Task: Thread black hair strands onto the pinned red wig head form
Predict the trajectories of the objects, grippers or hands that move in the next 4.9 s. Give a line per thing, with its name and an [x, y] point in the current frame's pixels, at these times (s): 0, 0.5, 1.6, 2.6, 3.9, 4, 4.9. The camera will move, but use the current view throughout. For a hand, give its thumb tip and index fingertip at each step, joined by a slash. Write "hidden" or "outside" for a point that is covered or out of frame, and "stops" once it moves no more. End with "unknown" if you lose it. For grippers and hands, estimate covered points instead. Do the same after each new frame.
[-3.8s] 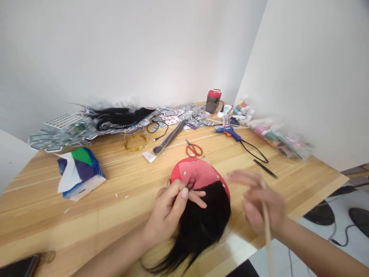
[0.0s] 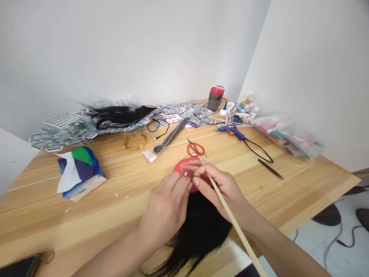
long wooden hook tool: [234, 222] [273, 172] [245, 186] [248, 187] [250, 190] [250, 190] [249, 160]
thin bundle of black hair strands: hidden hidden [165, 200] [166, 196] [167, 195] [167, 194] [198, 191]
left hand: [189, 184]/[193, 188] [196, 204]/[198, 216] [201, 217]/[210, 226] [200, 215]/[209, 226] [199, 211]/[207, 227] [199, 211]/[207, 227] [195, 188]/[195, 207]
right hand: [193, 180]/[193, 187] [225, 149]/[211, 141] [214, 186]/[220, 190] [213, 186]/[219, 192] [213, 187]/[218, 190] [214, 187]/[218, 190] [209, 178]/[213, 185]

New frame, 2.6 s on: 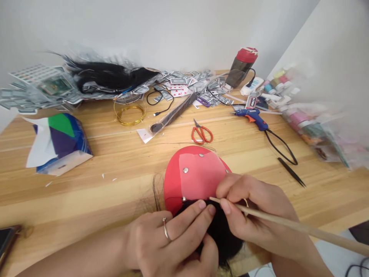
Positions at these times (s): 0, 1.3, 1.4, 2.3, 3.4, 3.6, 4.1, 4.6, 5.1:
long wooden hook tool: [291, 224] [293, 228] [293, 227] [303, 176] [305, 153] [307, 154] [307, 155] [294, 152] [286, 152]
thin bundle of black hair strands: [156, 194] [156, 194] [156, 194] [200, 200] hidden hidden hidden [162, 185] [160, 177]
left hand: [196, 228]/[207, 246] [196, 227]/[205, 250] [196, 226]/[205, 249] [196, 196]/[192, 223] [194, 198]/[191, 210] [195, 192]/[193, 206] [195, 192]/[192, 208] [187, 204]/[190, 220] [183, 217]/[188, 222]
right hand: [224, 197]/[233, 213] [222, 198]/[231, 210] [223, 197]/[232, 209] [220, 186]/[224, 198] [223, 179]/[228, 195] [223, 179]/[228, 195] [224, 178]/[227, 193] [222, 177]/[224, 189] [228, 173]/[229, 186]

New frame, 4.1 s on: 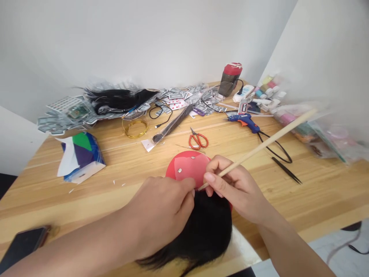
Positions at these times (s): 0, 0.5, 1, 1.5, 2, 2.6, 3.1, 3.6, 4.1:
long wooden hook tool: [258, 149] [252, 148] [246, 148] [248, 151] [252, 160] [251, 150] [259, 165] [259, 154] [258, 150]
thin bundle of black hair strands: hidden [160, 183] [159, 177] [159, 178] [180, 196] [174, 182] [174, 182] [173, 184] [176, 189]
left hand: [187, 188]/[186, 202] [180, 197]/[184, 211] [177, 207]/[182, 213] [181, 206]/[185, 215] [181, 198]/[190, 205] [173, 176]/[182, 187] [173, 176]/[182, 188] [173, 176]/[182, 191] [175, 183]/[181, 199]
right hand: [202, 171]/[209, 185] [202, 171]/[207, 183] [207, 169]/[211, 180] [206, 172]/[207, 182] [206, 178]/[209, 188] [203, 175]/[212, 185] [202, 180]/[207, 193] [201, 179]/[208, 193] [202, 177]/[211, 193]

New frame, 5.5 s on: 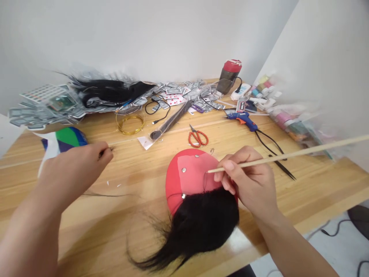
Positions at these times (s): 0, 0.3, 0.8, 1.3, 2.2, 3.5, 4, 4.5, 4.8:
long wooden hook tool: [288, 155] [309, 154] [317, 150] [273, 185] [269, 199] [272, 188] [277, 167] [286, 154] [282, 153]
thin bundle of black hair strands: [105, 152] [122, 168] [150, 194] [154, 195] [151, 192] [151, 192] [189, 205] [189, 195] [183, 192]
left hand: [117, 148]/[114, 161] [170, 184]/[170, 197] [195, 241]/[186, 253] [177, 233]/[193, 233] [184, 231]/[186, 244] [183, 231]/[185, 245] [186, 204]/[193, 225] [196, 194]/[190, 211] [195, 191]/[193, 202]
right hand: [224, 159]/[231, 171] [270, 134]/[270, 146] [293, 123]/[285, 132] [223, 174]/[227, 171] [215, 190]/[224, 201] [212, 185]/[223, 196] [213, 180]/[219, 189] [212, 177]/[217, 190] [212, 175]/[218, 190]

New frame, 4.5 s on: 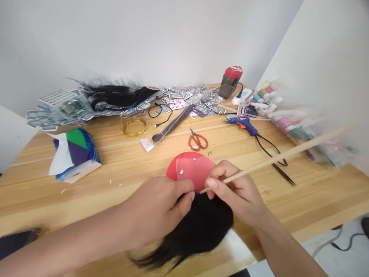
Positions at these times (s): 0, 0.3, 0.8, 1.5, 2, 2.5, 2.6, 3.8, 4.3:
long wooden hook tool: [276, 159] [272, 158] [268, 155] [259, 154] [258, 170] [261, 154] [261, 158] [264, 161] [265, 162]
thin bundle of black hair strands: [186, 195] [179, 193] [169, 188] [154, 182] [182, 200] [177, 188] [173, 186] [175, 188] [178, 191]
left hand: [192, 194]/[185, 210] [191, 192]/[190, 203] [184, 197]/[181, 210] [181, 211]/[180, 228] [182, 202]/[198, 206] [178, 183]/[188, 197] [175, 180]/[182, 194] [176, 185]/[191, 195] [178, 188]/[191, 201]

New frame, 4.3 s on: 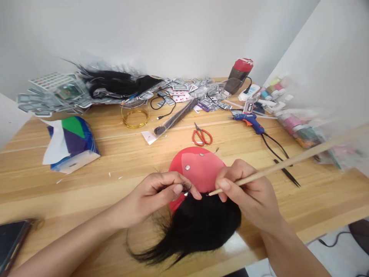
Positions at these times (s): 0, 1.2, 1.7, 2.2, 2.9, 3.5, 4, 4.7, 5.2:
long wooden hook tool: [289, 162] [292, 158] [301, 163] [331, 173] [275, 221] [231, 242] [253, 225] [290, 225] [338, 225]
thin bundle of black hair strands: [184, 189] [156, 192] [121, 176] [132, 182] [150, 193] [154, 186] [147, 194] [145, 179] [158, 182]
left hand: [186, 185]/[199, 199] [159, 194]/[162, 205] [122, 175]/[117, 181] unknown
right hand: [216, 177]/[226, 194] [224, 168]/[232, 189] [225, 168]/[230, 186] [285, 137]/[275, 142] [232, 172]/[232, 164] [216, 223]/[203, 235] [225, 186]/[216, 184] [187, 252]/[180, 255] [296, 212]/[287, 210]

